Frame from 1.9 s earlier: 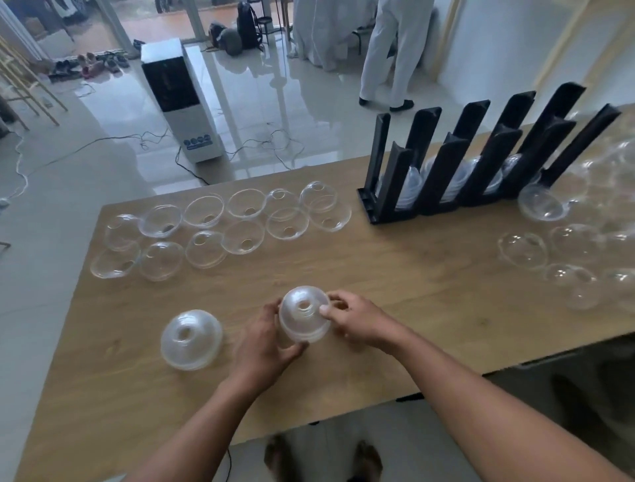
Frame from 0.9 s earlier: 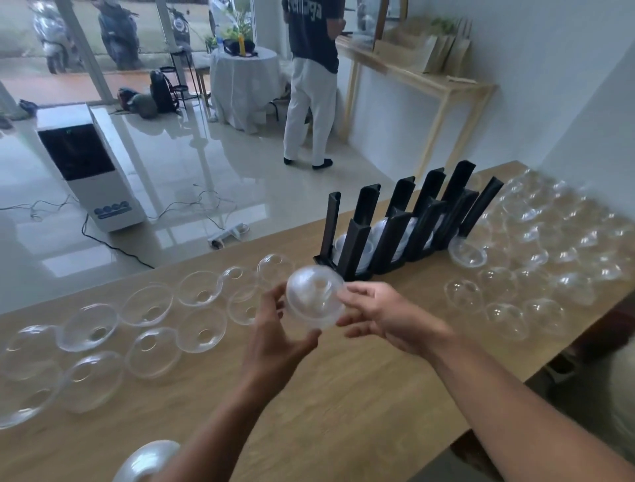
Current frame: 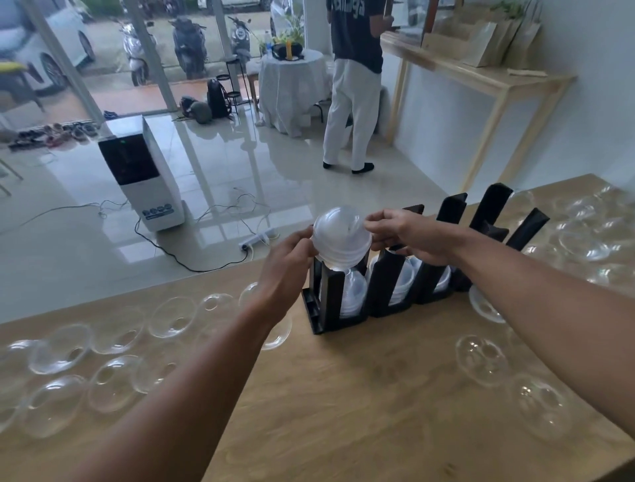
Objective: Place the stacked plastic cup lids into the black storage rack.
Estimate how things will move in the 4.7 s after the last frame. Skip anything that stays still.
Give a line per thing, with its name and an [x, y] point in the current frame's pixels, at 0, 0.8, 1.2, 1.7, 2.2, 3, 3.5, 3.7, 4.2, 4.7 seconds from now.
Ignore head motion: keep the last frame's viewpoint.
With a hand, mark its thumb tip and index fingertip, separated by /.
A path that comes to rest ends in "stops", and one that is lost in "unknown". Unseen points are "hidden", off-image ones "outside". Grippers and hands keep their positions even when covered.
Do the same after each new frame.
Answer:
stack of clear dome lids: [341, 238] [345, 267] [347, 273] [348, 273] [343, 280] stops
stack of clear dome lids: outside outside outside outside outside outside outside [207, 440] [369, 281] [410, 210]
left hand: [317, 248]/[338, 232] [311, 249]/[337, 261] [309, 256]/[343, 269] [289, 260]/[313, 274] [31, 355]/[93, 367] outside outside [150, 431]/[187, 440] [338, 265]/[338, 292] [406, 193]/[386, 213]
right hand: [364, 225]/[360, 228] [361, 252]/[362, 260] [360, 258]/[364, 271] [362, 257]/[378, 258] [227, 251]/[247, 254] outside outside [170, 440]/[206, 437] [381, 245]/[389, 255] [425, 172]/[428, 191]

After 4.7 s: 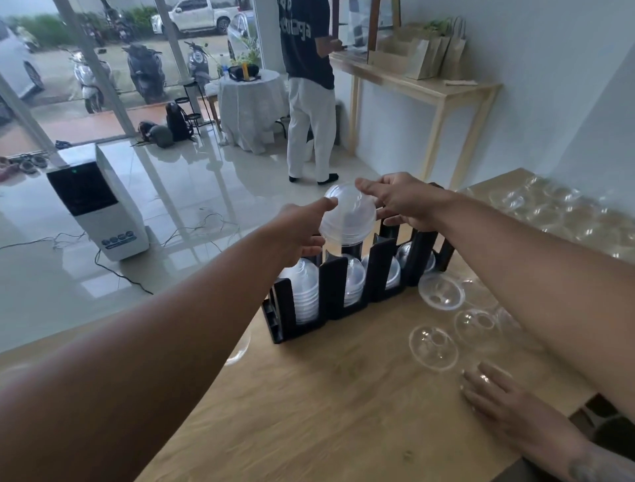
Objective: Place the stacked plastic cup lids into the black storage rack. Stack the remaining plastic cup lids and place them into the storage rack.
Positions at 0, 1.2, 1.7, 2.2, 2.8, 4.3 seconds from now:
stack of clear dome lids: [347, 214] [348, 249] [349, 257] [351, 260] [353, 266] [342, 256]
left hand: [337, 199]/[324, 219] [334, 231]/[325, 248] [338, 239]/[328, 247] [332, 240]/[329, 246] [348, 242]/[335, 249] [168, 353]/[167, 340]
right hand: [351, 178]/[360, 195] [352, 219]/[361, 236] [353, 231]/[356, 246] [355, 225]/[369, 236] [353, 294]/[348, 296] [257, 369]/[265, 368]

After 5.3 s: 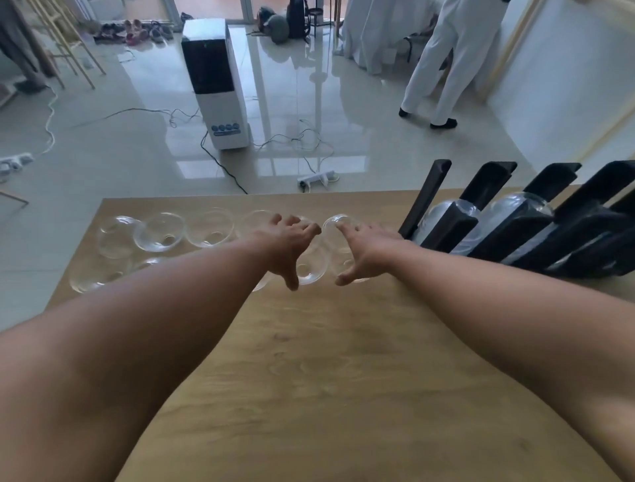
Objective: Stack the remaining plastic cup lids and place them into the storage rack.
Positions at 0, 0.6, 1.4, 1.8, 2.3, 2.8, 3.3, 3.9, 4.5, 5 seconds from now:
clear plastic dome lid: [346, 264] [351, 270] [316, 388] [315, 410] [313, 409] [313, 409] [313, 409] [313, 409] hidden hidden
clear plastic dome lid: [310, 265] [308, 279] [166, 395] [168, 424] [171, 420] [158, 418] [162, 424] [162, 424] hidden hidden
clear plastic dome lid: [260, 281] [260, 281] [260, 281] [260, 281] [260, 281] [242, 273] [262, 291] [328, 399] [314, 402] [313, 401]
clear plastic dome lid: hidden [204, 274] [204, 274] [204, 274] [204, 274] [204, 274] [204, 274] [214, 269] [163, 409] [180, 416]
left hand: [295, 292]/[317, 229] [321, 306]/[321, 239] [189, 427]/[157, 361] [185, 462]/[148, 397] [194, 461]/[150, 391] [168, 435]/[133, 379] [215, 289]/[183, 259] [227, 288]/[195, 248] [183, 445]/[145, 391] [198, 442]/[160, 388]
right hand: [334, 284]/[339, 224] [333, 289]/[346, 234] [286, 418]/[338, 364] [290, 446]/[342, 391] [237, 330]/[275, 267] [233, 311]/[220, 250] [229, 328]/[268, 269] [298, 442]/[351, 389] [289, 440]/[333, 385] [291, 431]/[336, 381]

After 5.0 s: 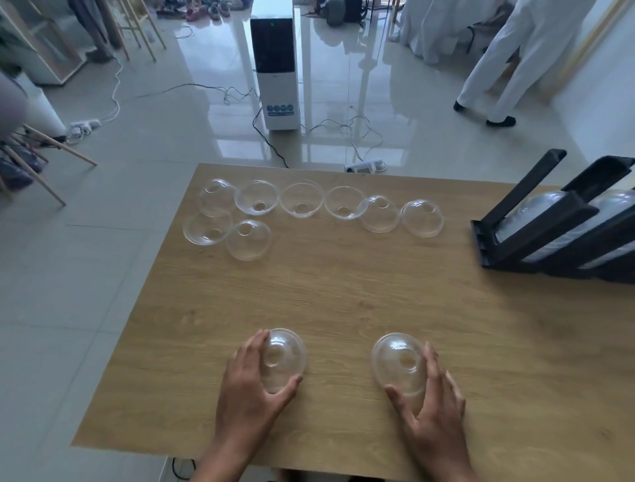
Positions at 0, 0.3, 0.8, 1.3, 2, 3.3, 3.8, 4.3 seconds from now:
clear plastic dome lid: [249, 240] [249, 240] [243, 239] [252, 247] [414, 362] [404, 353] [397, 336] [398, 338]
clear plastic dome lid: [207, 228] [207, 228] [207, 228] [207, 228] [214, 235] [284, 349] [308, 324] [309, 328]
left hand: [302, 382]/[269, 331] [308, 378]/[257, 323] [287, 409]/[238, 340] [211, 293]/[192, 278] [246, 238]/[216, 198] [306, 381]/[263, 333] [330, 351]/[287, 307] [341, 359]/[283, 311]
right hand: [391, 383]/[423, 349] [386, 367]/[425, 327] [235, 257]/[270, 216] [244, 263]/[276, 234] [401, 392]/[443, 349] [392, 377]/[430, 349] [380, 354]/[423, 328] [425, 267]/[451, 246]

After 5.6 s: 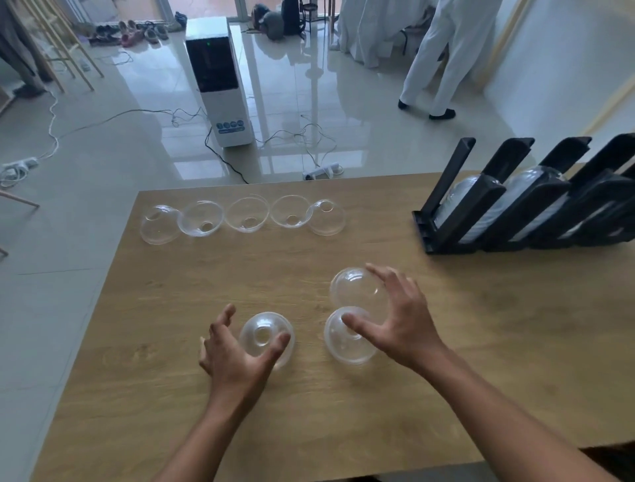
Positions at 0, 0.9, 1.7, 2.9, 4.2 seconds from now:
clear plastic dome lid: [358, 293] [352, 330] [349, 332] [348, 329] hidden
clear plastic dome lid: [326, 218] [330, 217] [275, 296] [270, 337] [277, 334]
clear plastic dome lid: [292, 212] [292, 212] [292, 212] [285, 211] [354, 324]
left hand: [286, 335]/[233, 306] [334, 235]/[324, 197] [290, 325]/[263, 273] [288, 357]/[255, 315] [295, 350]/[264, 308]
right hand: [345, 317]/[367, 268] [334, 349]/[361, 298] [334, 352]/[357, 301] [279, 234]/[280, 186] [345, 341]/[367, 298]

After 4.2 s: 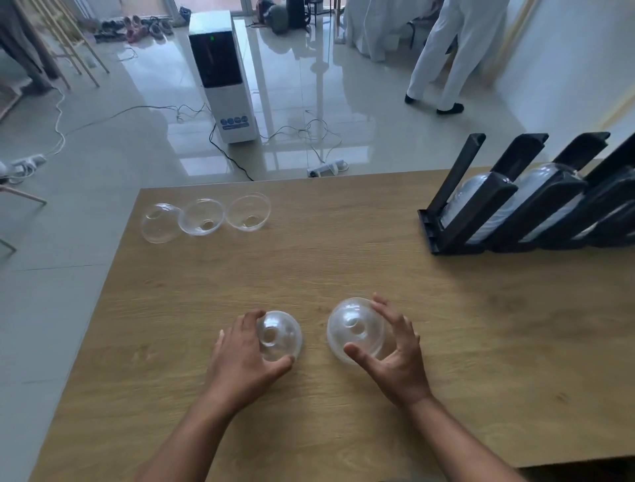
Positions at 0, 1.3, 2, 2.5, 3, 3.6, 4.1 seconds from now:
clear plastic dome lid: [248, 212] [245, 215] [279, 339] stops
clear plastic dome lid: [201, 217] [201, 217] [201, 217] [201, 217] [201, 217] [203, 217] [313, 258]
left hand: [295, 354]/[265, 309] [257, 238]/[268, 194] [306, 368]/[254, 319] [301, 359]/[249, 321] stops
right hand: [346, 346]/[370, 301] [346, 351]/[369, 310] [345, 347]/[370, 309] [348, 317]/[370, 279] [187, 246]/[191, 183] [198, 239]/[183, 187] [290, 280]/[312, 231]

